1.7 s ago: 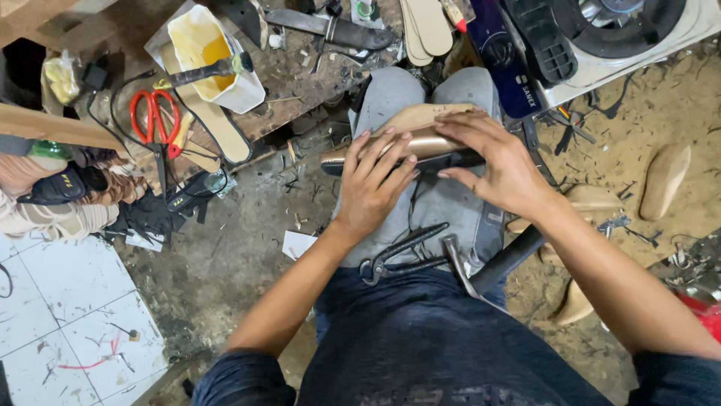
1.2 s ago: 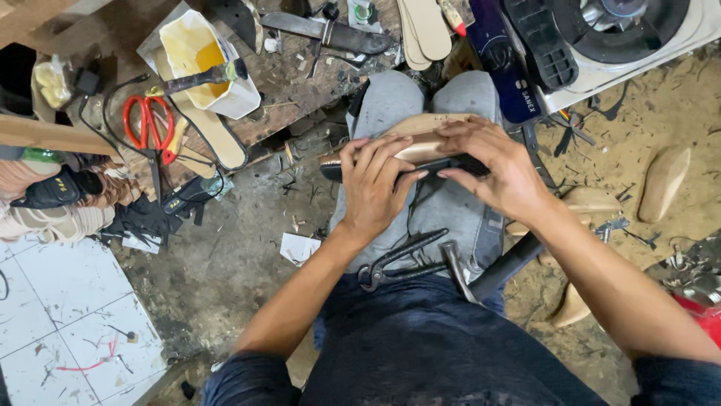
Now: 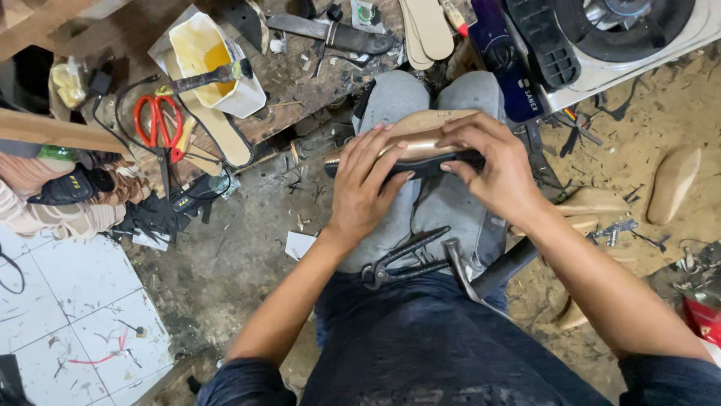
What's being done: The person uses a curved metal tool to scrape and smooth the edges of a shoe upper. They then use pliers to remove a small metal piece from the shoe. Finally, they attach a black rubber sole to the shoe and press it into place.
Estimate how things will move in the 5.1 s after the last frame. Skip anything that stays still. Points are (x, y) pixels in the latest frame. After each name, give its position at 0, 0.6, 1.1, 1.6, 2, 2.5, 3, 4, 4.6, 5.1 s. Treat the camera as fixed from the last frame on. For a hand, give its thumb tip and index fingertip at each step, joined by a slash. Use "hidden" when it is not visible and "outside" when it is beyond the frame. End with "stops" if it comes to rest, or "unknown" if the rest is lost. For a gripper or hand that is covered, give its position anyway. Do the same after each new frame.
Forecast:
bronze shoe with black sole on wooden last: (422, 144) (412, 151) (419, 148) (407, 156) (406, 162) (404, 161) (415, 159) (438, 122) (424, 150) (428, 178)
left hand: (411, 175)/(403, 151) (412, 179)/(398, 171) (412, 170)/(403, 162) (395, 184)/(387, 145) (388, 183)/(381, 145) (380, 179)/(377, 148) (396, 188)/(379, 150) (425, 178)/(416, 120) (423, 164)/(412, 125) (414, 172)/(413, 146)
right hand: (446, 170)/(444, 144) (426, 176)/(436, 165) (423, 173)/(422, 134) (411, 183)/(412, 139) (401, 194)/(399, 143) (398, 185)/(395, 143) (438, 190)/(423, 125) (433, 201)/(455, 140) (434, 190)/(441, 147) (444, 168)/(440, 145)

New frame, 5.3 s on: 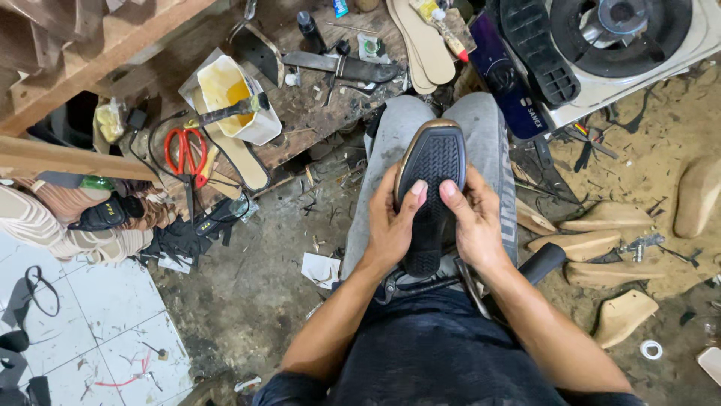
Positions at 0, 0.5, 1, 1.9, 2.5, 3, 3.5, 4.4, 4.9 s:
bronze shoe with black sole on wooden last: (431, 194) (431, 200) (417, 191) (445, 161) (334, 187) (389, 214) (392, 204) (442, 245) (435, 235)
black pincer pliers: (410, 286) (410, 286) (410, 286) (410, 286) (414, 277) (430, 59) (394, 40) (404, 52) (404, 52)
curved metal tool with black handle: (534, 268) (534, 268) (534, 268) (534, 268) (534, 268) (534, 268) (534, 268) (559, 305) (527, 224)
left hand: (422, 183)/(420, 159) (435, 172)/(435, 156) (387, 152)/(408, 148) (421, 198)/(433, 156) (299, 203)/(346, 159) (372, 226)/(385, 189) (382, 214)/(393, 176) (451, 253)/(442, 183) (445, 147)/(474, 161)
right hand: (446, 186)/(441, 163) (450, 172)/(440, 153) (403, 219)/(452, 154) (461, 237)/(469, 168) (419, 297)/(401, 259) (427, 93)/(435, 38) (419, 71)/(407, 36) (525, 298)/(538, 300) (511, 220)/(501, 200)

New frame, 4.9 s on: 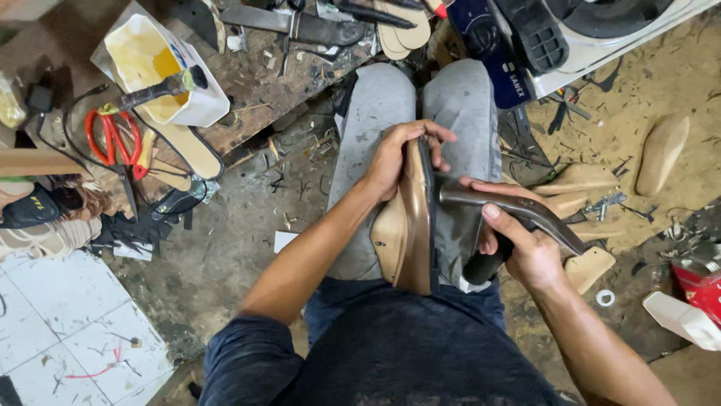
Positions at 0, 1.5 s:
curved metal tool with black handle: (509, 217) (472, 127)
left hand: (419, 122)/(451, 137) (410, 120)/(445, 153)
right hand: (491, 207)/(480, 184) (464, 157)/(462, 148)

